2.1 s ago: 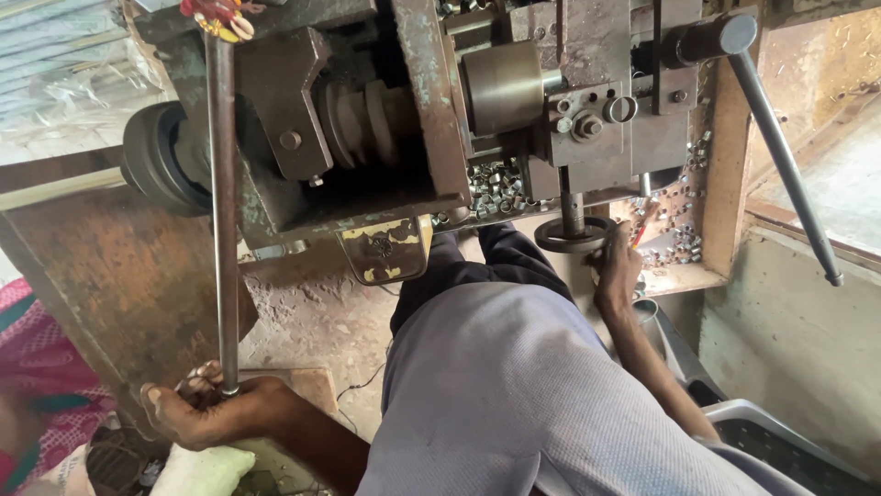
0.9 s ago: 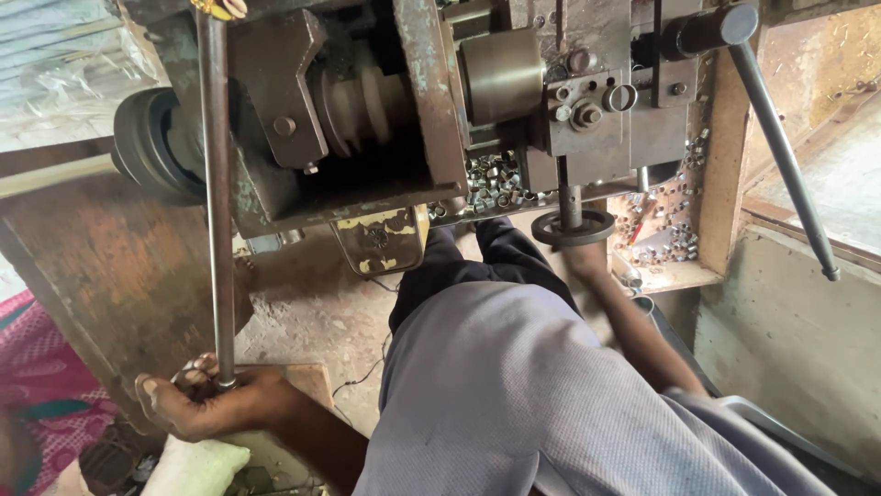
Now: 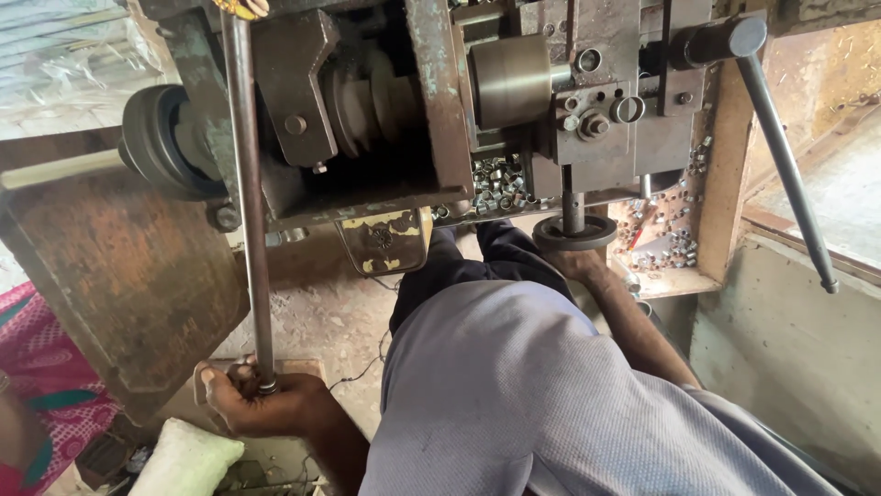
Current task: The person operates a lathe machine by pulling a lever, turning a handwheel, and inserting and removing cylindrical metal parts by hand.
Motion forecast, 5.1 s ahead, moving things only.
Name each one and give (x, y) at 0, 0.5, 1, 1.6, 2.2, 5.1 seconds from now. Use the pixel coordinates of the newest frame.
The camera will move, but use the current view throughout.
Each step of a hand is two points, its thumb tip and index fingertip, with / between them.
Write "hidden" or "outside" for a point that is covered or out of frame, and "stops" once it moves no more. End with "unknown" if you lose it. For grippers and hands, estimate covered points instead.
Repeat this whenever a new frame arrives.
long steel lever: (251, 200) (229, 197) (240, 197) (230, 198) (224, 194) hidden
dark metal handwheel: (574, 231) (562, 232) (537, 229) (563, 222) (570, 223) (536, 54)
left hand: (249, 356)/(211, 375) (190, 355)/(154, 383) (158, 379)/(162, 362) (153, 385)/(145, 369) (193, 353)/(152, 373) unknown
right hand: (543, 245)/(541, 240) (538, 257)/(542, 267) (575, 253)/(563, 258) (649, 213)/(618, 246) (533, 238)/(539, 254) (554, 192)/(568, 185)

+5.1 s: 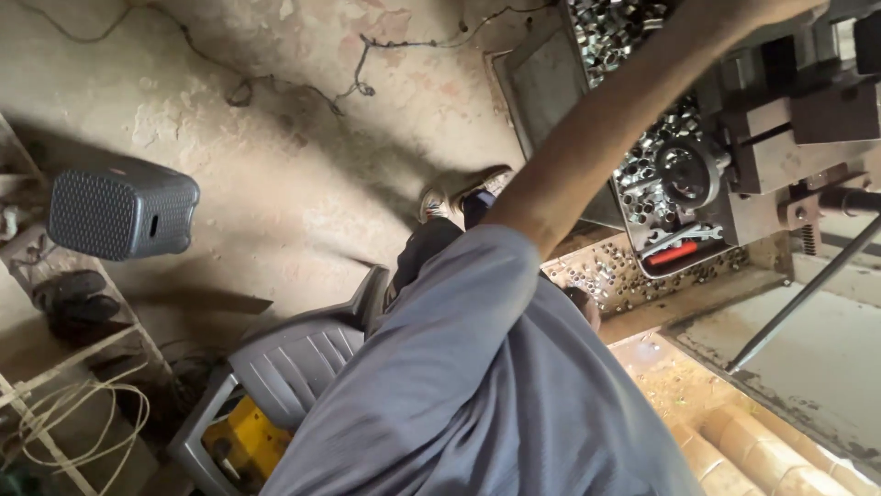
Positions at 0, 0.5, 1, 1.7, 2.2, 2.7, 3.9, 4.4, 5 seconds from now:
long steel lever: hidden hidden hidden (311, 87) (288, 191) (292, 201) (262, 178) stops
dark metal handwheel: (687, 174) (687, 174) (687, 174) (533, 251) (581, 255) (581, 255) (589, 246) stops
large metal ring: (659, 179) (659, 179) (659, 179) (659, 179) (659, 179) (708, 49) hidden hidden hidden
right hand: (571, 246)/(582, 240) (570, 256)/(580, 258) (604, 223)/(585, 224) (504, 252)/(505, 245) (684, 187)/(701, 180) (701, 75)/(705, 44) (556, 251)/(556, 251) (613, 269)/(598, 269) (646, 246)/(609, 264)

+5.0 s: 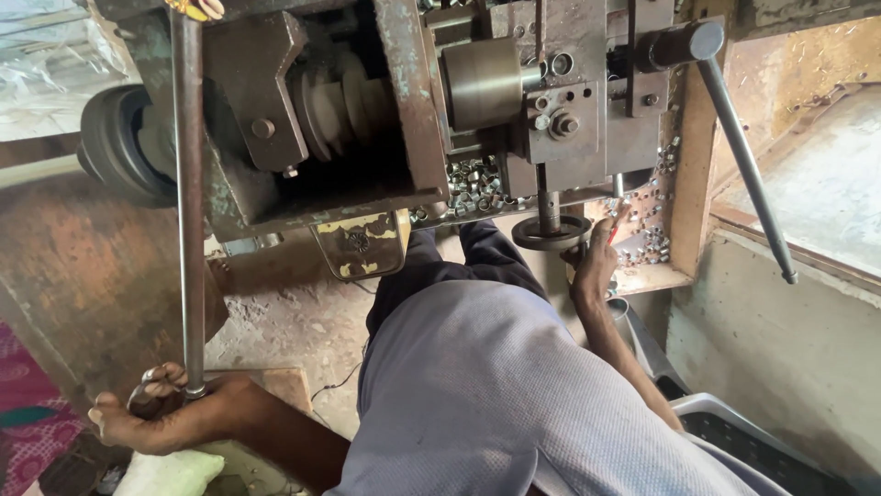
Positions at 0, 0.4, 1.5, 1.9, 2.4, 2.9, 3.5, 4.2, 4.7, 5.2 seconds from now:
long steel lever: (191, 203) (190, 204) (190, 206) (209, 207) (189, 203) stops
left hand: (102, 416)/(115, 394) (105, 416)/(118, 392) (126, 422)/(114, 395) (188, 373)/(140, 408) (101, 419)/(105, 395) (100, 418)/(106, 392) (108, 415)/(117, 389) (148, 396)/(118, 402) (117, 417)/(107, 392) (112, 414)/(113, 378)
right hand: (604, 226)/(572, 245) (624, 218)/(588, 253) (546, 243)/(541, 240) (530, 240)/(528, 243) (560, 252)/(550, 254) (597, 225)/(564, 242) (614, 215)/(573, 239) (523, 253)/(521, 258) (540, 258)/(539, 253) (582, 230)/(558, 248)

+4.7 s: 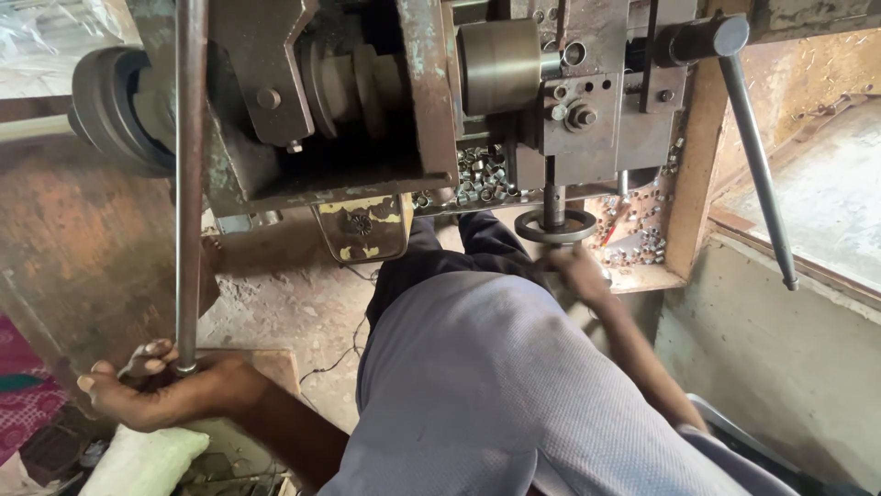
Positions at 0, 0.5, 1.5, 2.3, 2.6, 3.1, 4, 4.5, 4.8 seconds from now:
long steel lever: (189, 179) (193, 175) (188, 172) (212, 173) (217, 175) (219, 173) (200, 171) stops
left hand: (111, 391)/(100, 365) (105, 387)/(106, 351) (131, 382)/(98, 363) (187, 350)/(145, 370) (184, 363)/(152, 362) (193, 347)/(148, 368) (108, 388)/(125, 360) stops
right hand: (546, 250)/(544, 245) (592, 224)/(565, 241) (524, 232)/(524, 230) (519, 229)/(524, 235) (539, 230)/(530, 225) (532, 228)/(531, 228) (592, 229)/(564, 245) (635, 210)/(597, 239) (629, 209)/(586, 232)

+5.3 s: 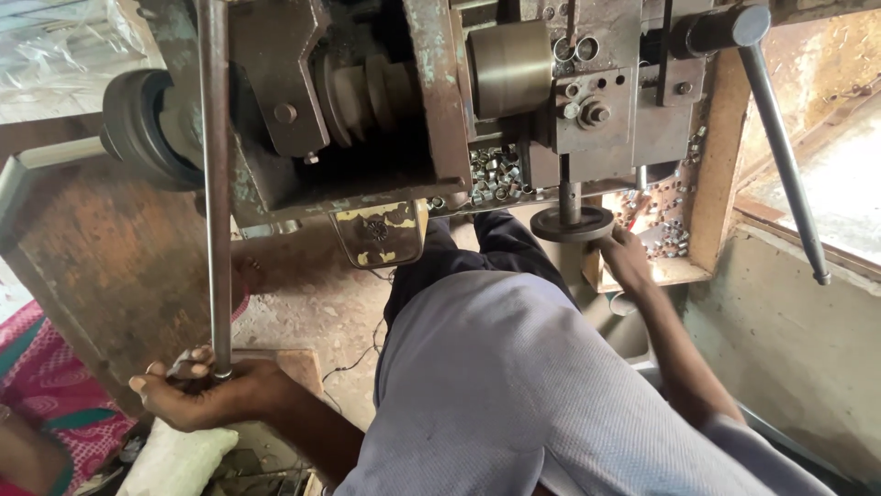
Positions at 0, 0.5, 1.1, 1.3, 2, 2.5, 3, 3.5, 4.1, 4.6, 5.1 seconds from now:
long steel lever: (218, 185) (241, 182) (217, 187) (214, 186) (212, 185) (220, 184) (228, 184) (212, 187) (213, 187) (214, 187) (221, 181)
left hand: (138, 390)/(164, 362) (230, 347)/(175, 381) (146, 389)/(129, 375) (134, 392)/(137, 368) (135, 396)/(147, 362) (144, 388)/(155, 356) (202, 352)/(149, 384) (176, 359)/(129, 385) (171, 362)/(123, 383) (177, 356)/(126, 383) (196, 352)/(149, 379)
right hand: (588, 242)/(579, 248) (565, 226)/(561, 226) (545, 246)/(544, 235) (591, 232)/(569, 244) (640, 209)/(593, 225) (585, 238)/(577, 245) (556, 231)/(544, 223) (551, 239)/(554, 236) (638, 211)/(588, 225) (553, 227)/(546, 256) (541, 237)/(534, 240)

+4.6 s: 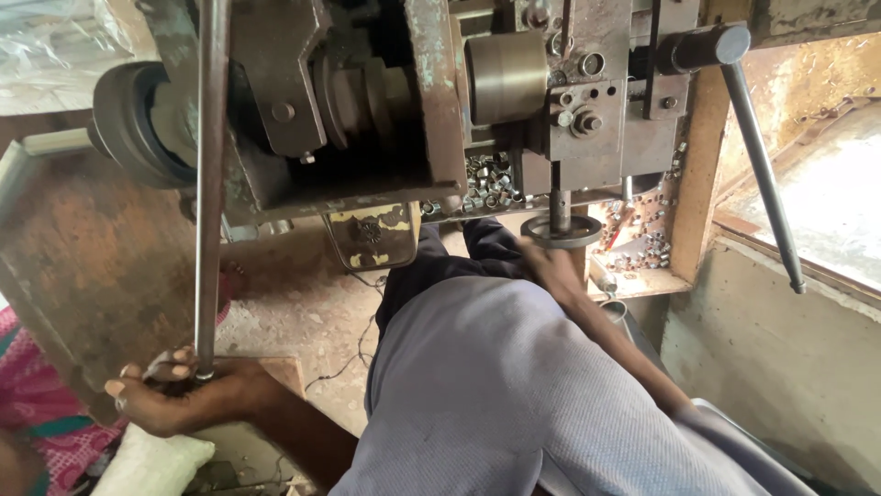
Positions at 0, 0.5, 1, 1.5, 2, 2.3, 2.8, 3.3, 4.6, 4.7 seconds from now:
left hand: (169, 358)/(117, 386) (189, 354)/(140, 382) (168, 362)/(119, 384) (172, 355)/(118, 383) (171, 355)/(123, 383) (172, 356)/(130, 382) (182, 351)/(129, 380) (166, 353)/(114, 386) (123, 395)/(132, 362) (129, 397)/(137, 362)
right hand: (547, 232)/(539, 260) (535, 242)/(527, 244) (568, 254)/(558, 254) (607, 230)/(577, 242) (638, 217)/(587, 234) (604, 226)/(575, 251) (563, 253)/(551, 254) (533, 251)/(529, 262) (628, 213)/(585, 234) (606, 220)/(576, 241)

